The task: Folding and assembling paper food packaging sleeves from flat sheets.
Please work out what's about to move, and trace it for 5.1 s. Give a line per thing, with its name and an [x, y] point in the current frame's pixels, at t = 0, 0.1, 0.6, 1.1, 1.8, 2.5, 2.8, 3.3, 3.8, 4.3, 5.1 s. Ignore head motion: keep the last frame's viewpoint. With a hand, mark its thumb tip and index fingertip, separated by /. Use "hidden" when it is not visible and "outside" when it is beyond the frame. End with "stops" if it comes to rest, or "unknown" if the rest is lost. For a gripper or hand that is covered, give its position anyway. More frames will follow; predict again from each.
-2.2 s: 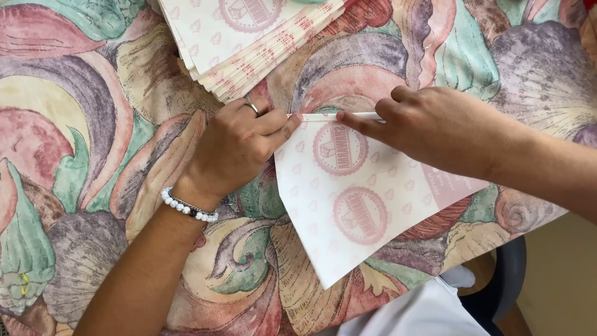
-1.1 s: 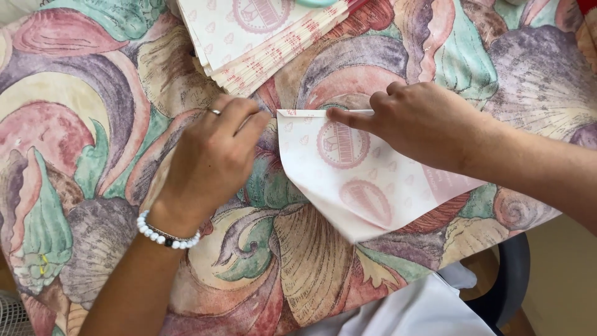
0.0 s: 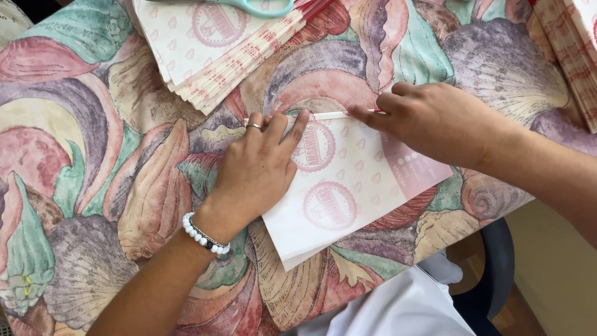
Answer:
left hand: [294, 162]/[304, 112] [293, 160]/[305, 113] [288, 153]/[319, 115] [295, 155]/[319, 112] [307, 150]/[344, 110] [313, 146]/[349, 109] [309, 147]/[336, 114] [296, 152]/[318, 118] [295, 153]/[311, 119] [298, 149]/[322, 118] [296, 151]/[318, 116]
right hand: [400, 116]/[350, 105] [397, 117]/[352, 108] [400, 120]/[346, 110] [429, 113]/[382, 104] [422, 113]/[382, 107] [409, 118]/[393, 117] [418, 122]/[415, 123] [405, 138]/[381, 113] [393, 148]/[362, 117] [386, 142]/[362, 118] [406, 134]/[395, 113]

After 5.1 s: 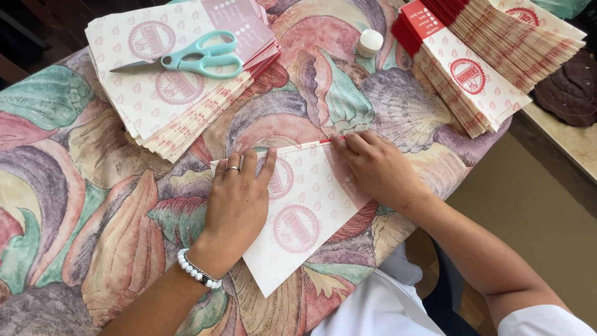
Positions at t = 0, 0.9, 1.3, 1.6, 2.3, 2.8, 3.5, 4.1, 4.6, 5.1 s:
red and white printed paper sleeve: [298, 203] [296, 205] [306, 181] [306, 177] [315, 144] [329, 192] [321, 199] [330, 198] [334, 204] [334, 207]
left hand: [260, 186]/[274, 154] [266, 178]/[288, 153] [286, 174]/[285, 144] [285, 175]/[282, 148] [277, 186]/[280, 192] [149, 256]/[221, 178] [240, 205]/[242, 198] [256, 225]/[257, 218] [274, 259]/[278, 250] [274, 259]/[274, 258]
right hand: [348, 160]/[336, 144] [347, 161]/[306, 145] [354, 156]/[325, 120] [359, 143]/[346, 117] [351, 153]/[364, 89] [349, 171]/[373, 156] [282, 184]/[257, 146] [287, 291]/[285, 257] [316, 262]/[303, 250] [325, 249]/[313, 239]

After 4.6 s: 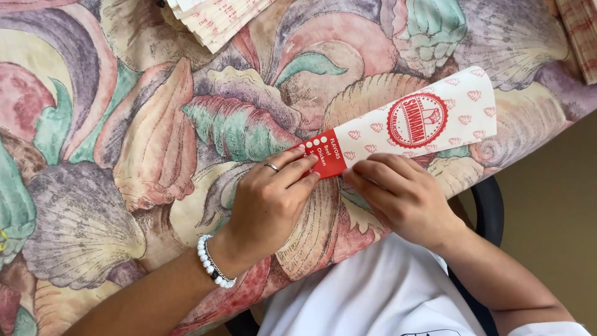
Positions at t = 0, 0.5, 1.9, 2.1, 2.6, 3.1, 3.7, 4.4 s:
left hand: [312, 178]/[318, 170] [312, 179]/[312, 177] [305, 185]/[318, 179] [310, 185]/[318, 179] [302, 186]/[344, 173] [311, 188]/[346, 173] [323, 175]/[346, 169] [319, 178]/[375, 167]
right hand: [360, 189]/[346, 174] [372, 178]/[359, 166] [398, 170]/[393, 160] [356, 162]/[336, 140] [460, 74]/[445, 80] [437, 161]/[417, 152] [435, 161]/[429, 152] [474, 77]/[451, 77]

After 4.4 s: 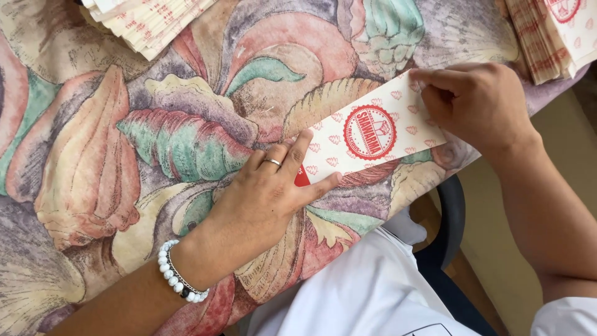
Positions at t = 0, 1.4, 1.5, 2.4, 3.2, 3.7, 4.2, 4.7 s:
red and white printed paper sleeve: [359, 136] [353, 142] [348, 143] [338, 163] outside outside stops
red and white printed paper sheet: [131, 7] [131, 7] [131, 7] [131, 7] [131, 7] outside outside outside
left hand: [283, 190]/[341, 176] [260, 213]/[304, 185] [283, 220]/[305, 185] [279, 208]/[284, 156] [128, 13]/outside outside outside outside
right hand: [435, 78]/[412, 77] [443, 92]/[402, 77] [419, 87]/[404, 70] [437, 97]/[432, 90] outside outside outside outside

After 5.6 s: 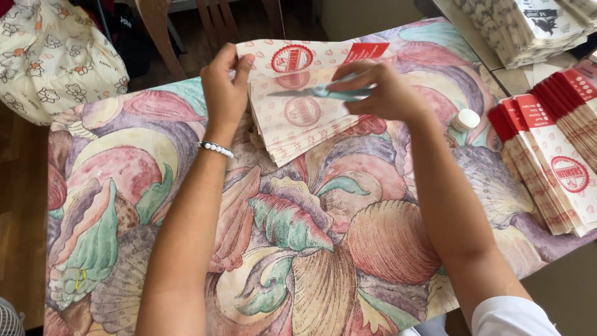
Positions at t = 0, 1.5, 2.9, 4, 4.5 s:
red and white printed paper sheet: [312, 63] [356, 200] [389, 228] [381, 242] [387, 247]
scissors with light blue handles: [324, 91] [309, 107] stops
left hand: [253, 53]/[245, 70] [315, 209]/[321, 211] [334, 237]/[340, 235] [344, 249]/[348, 234] [344, 262]/[341, 259]
right hand: [348, 104]/[328, 89] [424, 210]/[458, 152] [446, 231]/[468, 212] [391, 197]/[391, 193] [362, 189]/[362, 188]

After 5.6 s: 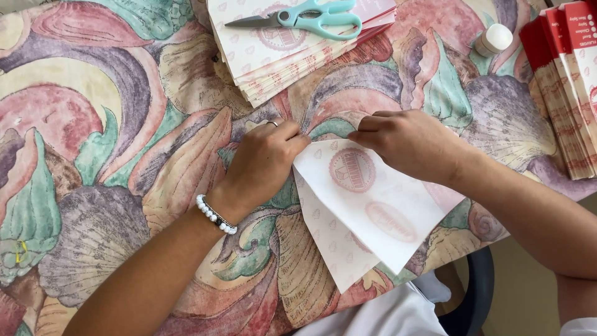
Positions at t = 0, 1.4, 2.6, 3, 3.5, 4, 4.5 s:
red and white printed paper sheet: [373, 201] [382, 203] [385, 201] [385, 199] [386, 201] [382, 197] [381, 197]
left hand: [296, 141]/[304, 146] [319, 172]/[333, 154] [323, 188]/[340, 146] [322, 186]/[342, 146] [330, 179]/[353, 142] [336, 177]/[354, 142] [340, 174]/[360, 139]
right hand: [365, 138]/[365, 144] [362, 154]/[345, 152] [425, 152]/[414, 148] [428, 150]/[402, 144] [427, 149]/[392, 138] stops

